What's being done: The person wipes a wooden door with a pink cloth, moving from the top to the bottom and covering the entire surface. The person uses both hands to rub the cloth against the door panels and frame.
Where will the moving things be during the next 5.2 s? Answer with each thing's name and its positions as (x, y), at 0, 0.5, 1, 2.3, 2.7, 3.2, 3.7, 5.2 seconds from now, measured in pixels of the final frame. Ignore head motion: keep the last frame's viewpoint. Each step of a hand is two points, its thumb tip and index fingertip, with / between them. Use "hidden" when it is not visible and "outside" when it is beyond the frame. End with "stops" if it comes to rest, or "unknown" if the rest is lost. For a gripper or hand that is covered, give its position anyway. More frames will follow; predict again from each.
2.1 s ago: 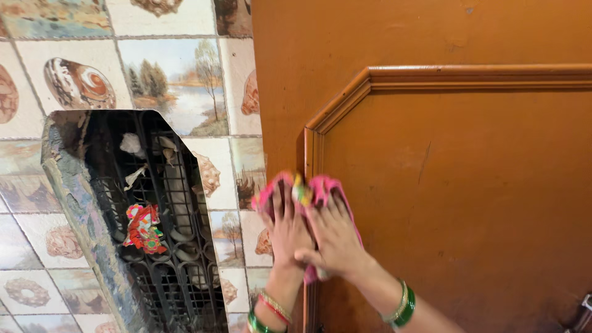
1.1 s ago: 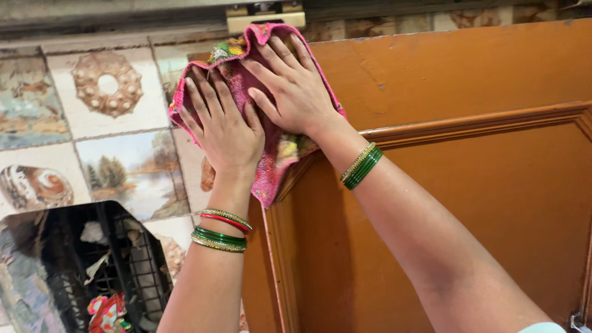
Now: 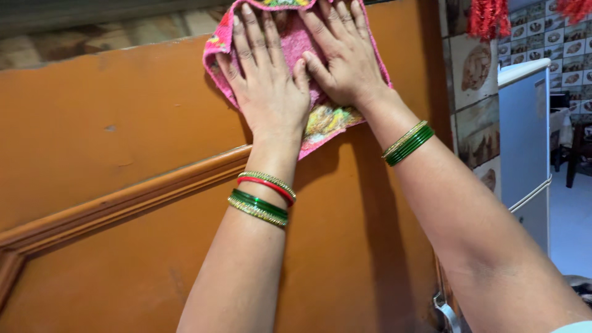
pink floral cloth: (298, 67) (379, 56) (425, 125) (378, 241) outside (298, 285) (244, 295) outside
left hand: (303, 58)/(262, 10) (382, 46)/(355, 11) unknown
right hand: (302, 54)/(305, 4) (381, 41)/(388, 1) (429, 114)/(431, 93) (387, 243)/(403, 216) outside (299, 290)/(310, 253) (263, 280)/(279, 248) outside/(212, 315)

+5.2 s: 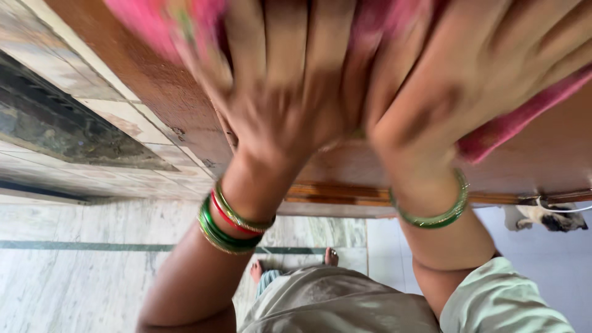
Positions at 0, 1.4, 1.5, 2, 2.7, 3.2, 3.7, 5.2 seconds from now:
pink floral cloth: (370, 32) hidden hidden hidden (544, 157) (447, 186) (322, 189) (480, 201)

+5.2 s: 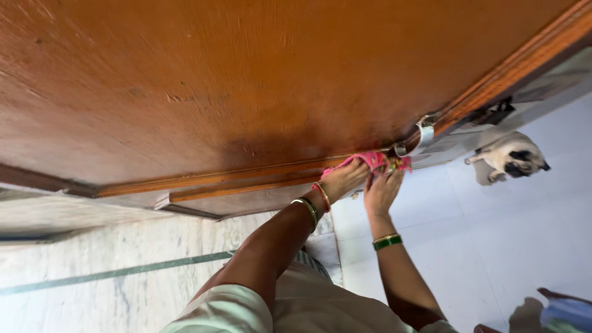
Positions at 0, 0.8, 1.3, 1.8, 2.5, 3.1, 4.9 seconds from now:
pink floral cloth: (372, 164) (223, 187) (150, 199) (94, 174) outside hidden hidden
left hand: (334, 171)/(357, 165) (199, 206)/(206, 188) (145, 213)/(136, 196) (134, 183)/(124, 158) outside unknown
right hand: (368, 173)/(383, 161) (221, 202)/(233, 183) (163, 221)/(166, 195) (50, 224)/(63, 176) unknown

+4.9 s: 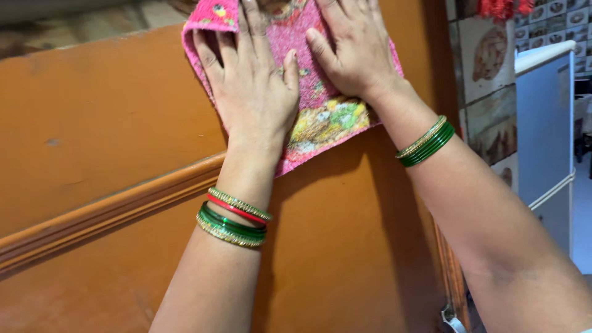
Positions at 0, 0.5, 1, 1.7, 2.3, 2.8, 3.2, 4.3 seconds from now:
pink floral cloth: (303, 74) (391, 150) (443, 195) (461, 304) outside outside outside outside

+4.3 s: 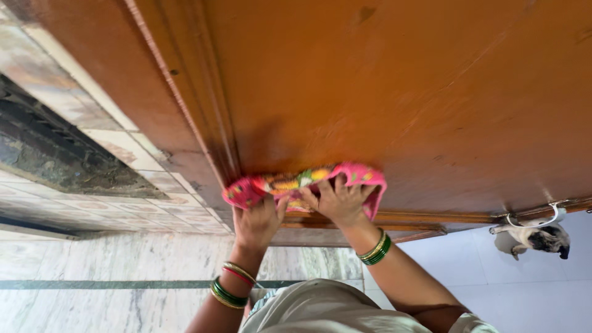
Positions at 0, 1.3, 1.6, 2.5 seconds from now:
pink floral cloth: (303, 189) outside outside outside
left hand: (288, 196)/(268, 190) outside outside outside

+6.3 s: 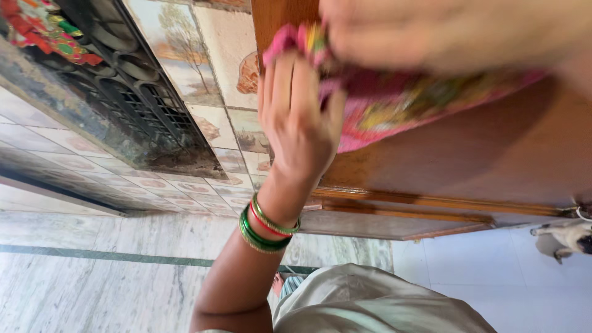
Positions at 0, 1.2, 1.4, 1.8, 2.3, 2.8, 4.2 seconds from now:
pink floral cloth: (370, 88) (304, 146) (304, 148) (298, 182) (328, 47) (311, 109) (316, 170)
left hand: (332, 81)/(318, 72) (309, 145)/(299, 132) (318, 144)/(303, 132) (303, 183)/(295, 170) (332, 51)/(322, 31) (318, 112)/(304, 91) (338, 165)/(335, 145)
right hand: (363, 45)/(346, 27) (323, 173)/(318, 146) (320, 175)/(320, 154) (311, 207)/(308, 185) (350, 102)/(355, 37) (319, 145)/(326, 110) (300, 205)/(332, 168)

